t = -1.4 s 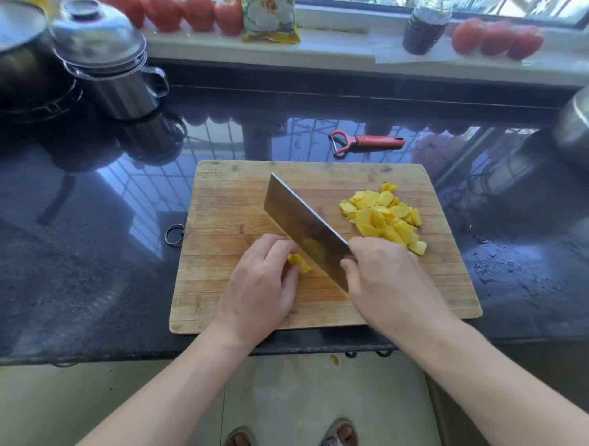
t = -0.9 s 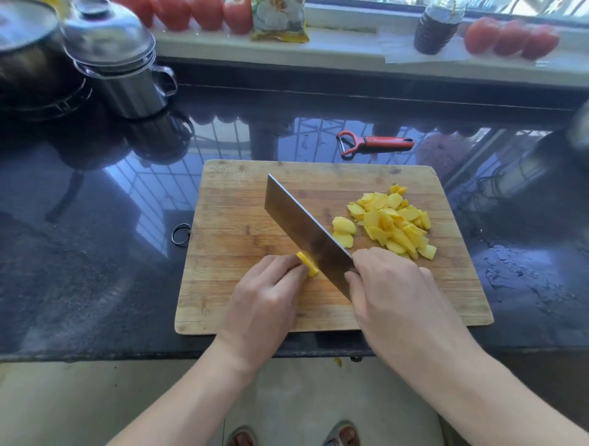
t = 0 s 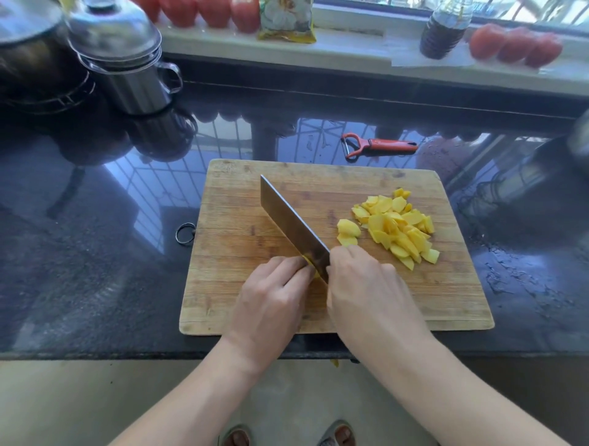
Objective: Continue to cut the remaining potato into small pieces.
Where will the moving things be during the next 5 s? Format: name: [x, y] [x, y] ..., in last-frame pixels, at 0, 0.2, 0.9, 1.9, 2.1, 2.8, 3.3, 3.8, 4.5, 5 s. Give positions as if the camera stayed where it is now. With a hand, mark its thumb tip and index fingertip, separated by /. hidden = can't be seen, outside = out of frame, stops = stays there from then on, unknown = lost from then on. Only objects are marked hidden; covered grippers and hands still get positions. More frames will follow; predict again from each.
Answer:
steel cleaver with wooden handle: [302, 233] [308, 228] [320, 257] [356, 229] [348, 241] [327, 248] [330, 240] [320, 225] [329, 253] [317, 245]
left hand: [297, 274]/[308, 273] [299, 274]/[306, 272] [296, 276]/[305, 274] [304, 258]/[299, 269] [315, 280]/[322, 296] [308, 268]/[319, 283] [309, 268]/[319, 283] [310, 266]/[318, 283] [307, 268]/[318, 282] [308, 270]/[317, 284]
right hand: [336, 265]/[334, 275] [342, 265]/[351, 283] [364, 297]/[373, 311] [385, 257]/[402, 275] [375, 266]/[396, 287] [354, 283]/[368, 294] [361, 269]/[379, 292] [351, 260]/[363, 271] [365, 286]/[376, 296] [346, 280]/[356, 286]

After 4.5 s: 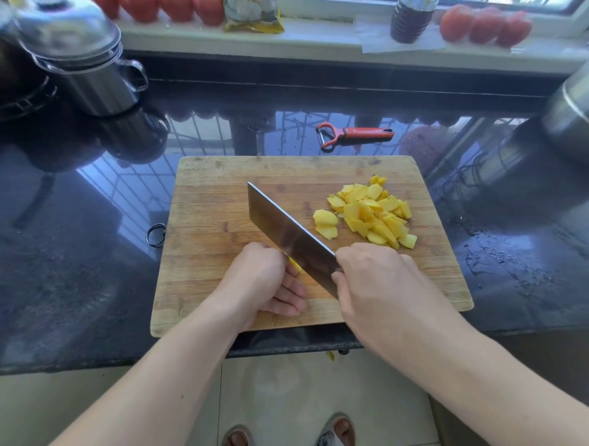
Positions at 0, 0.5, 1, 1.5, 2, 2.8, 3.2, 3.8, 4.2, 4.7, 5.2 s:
steel cleaver with wooden handle: [297, 244] [285, 237] [335, 203] [375, 266] [365, 277] [423, 238] [420, 254] [390, 256] [330, 218] [395, 188] [408, 177]
pile of yellow potato slices: [373, 212] [373, 212] [373, 212] [373, 212] [382, 191] [386, 197] [404, 202] [377, 205] [377, 205] [409, 185] [384, 214]
left hand: [282, 262]/[295, 275] [283, 263]/[294, 277] [288, 251]/[289, 273] [289, 221]/[310, 243] [410, 234]/[427, 210] [419, 221]/[415, 196] [428, 198]/[428, 169] [357, 131]/[352, 115] [202, 243]/[204, 224] [222, 257]/[220, 238] [225, 249]/[224, 234]
right hand: [336, 274]/[346, 284] [317, 271]/[325, 276] [372, 230]/[375, 240] [456, 271]/[448, 267] [422, 240]/[426, 260] [508, 225]/[497, 247] [521, 245]/[503, 264] [499, 275]/[466, 276] [368, 262]/[353, 270] [427, 237]/[432, 243] [453, 181]/[433, 180]

